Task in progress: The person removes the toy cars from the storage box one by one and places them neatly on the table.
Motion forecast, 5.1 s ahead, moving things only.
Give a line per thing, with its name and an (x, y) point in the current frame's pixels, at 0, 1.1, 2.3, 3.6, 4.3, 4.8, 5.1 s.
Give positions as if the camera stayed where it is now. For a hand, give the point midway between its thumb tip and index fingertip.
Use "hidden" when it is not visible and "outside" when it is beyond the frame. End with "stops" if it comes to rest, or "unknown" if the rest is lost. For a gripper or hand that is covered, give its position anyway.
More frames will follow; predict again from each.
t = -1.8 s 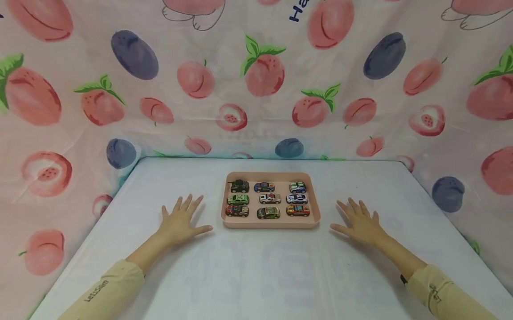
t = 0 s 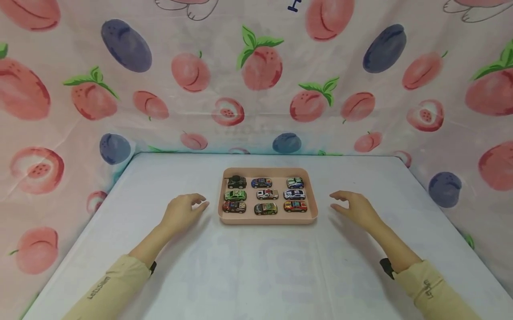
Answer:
left hand: (209, 201) (215, 191) (220, 189) (221, 192) stops
right hand: (332, 200) (295, 181) (248, 170) (237, 177) stops

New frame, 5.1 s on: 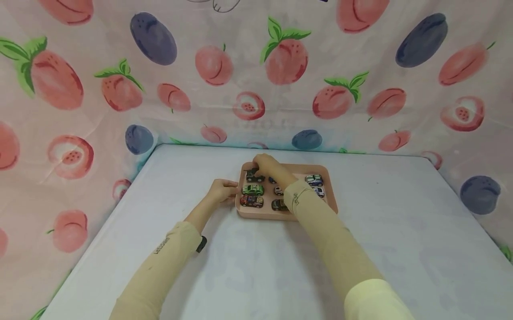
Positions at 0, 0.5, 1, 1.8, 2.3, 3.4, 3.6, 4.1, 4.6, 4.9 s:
dark green toy military vehicle: (255, 176) (259, 173) (267, 172) (288, 174) (299, 181) (347, 190) (353, 188) (351, 183) stops
right hand: (256, 172) (260, 171) (267, 171) (286, 175) (296, 182) (348, 188) (353, 186) (350, 182) stops

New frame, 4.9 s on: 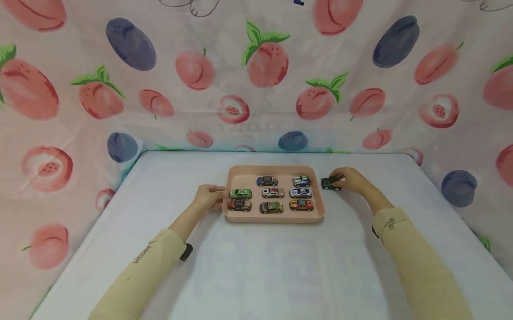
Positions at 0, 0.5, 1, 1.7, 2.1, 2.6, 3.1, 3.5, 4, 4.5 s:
right hand: (332, 181) (332, 179) (332, 176) (322, 170) (314, 169) (294, 167) (274, 173) (256, 181) (243, 186) (241, 191)

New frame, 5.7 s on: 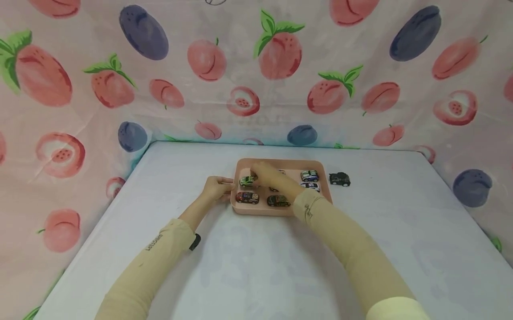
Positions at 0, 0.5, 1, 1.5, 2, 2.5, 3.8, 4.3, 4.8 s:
light green toy car: (248, 180) (255, 177) (265, 172) (274, 176) (288, 182) (312, 187) (345, 192) stops
right hand: (254, 182) (260, 176) (267, 172) (278, 176) (292, 182) (317, 187) (350, 192) (346, 195) (345, 196)

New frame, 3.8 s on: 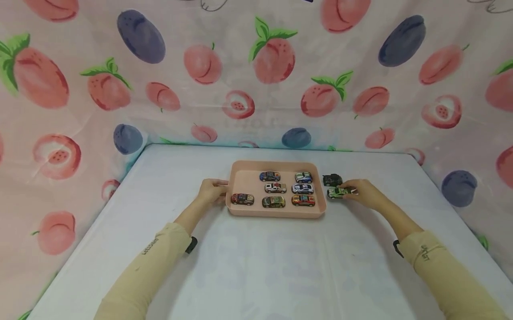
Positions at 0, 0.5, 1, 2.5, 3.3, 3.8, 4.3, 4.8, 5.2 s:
right hand: (342, 193) (339, 195) (339, 196) (292, 175) (256, 188) (248, 194) (243, 197) stops

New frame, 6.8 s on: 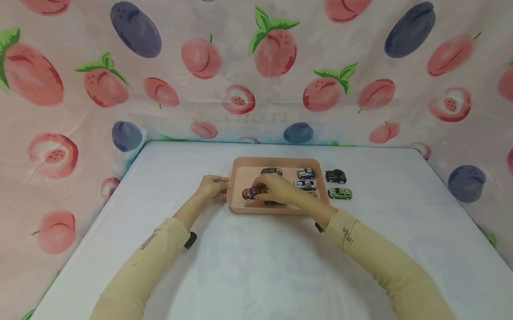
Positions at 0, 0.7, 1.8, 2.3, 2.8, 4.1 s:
red and black toy car: (254, 192) (277, 191) (329, 194) (341, 195) (342, 205) (343, 208)
right hand: (255, 193) (279, 192) (332, 195) (342, 198) (342, 205) (341, 207)

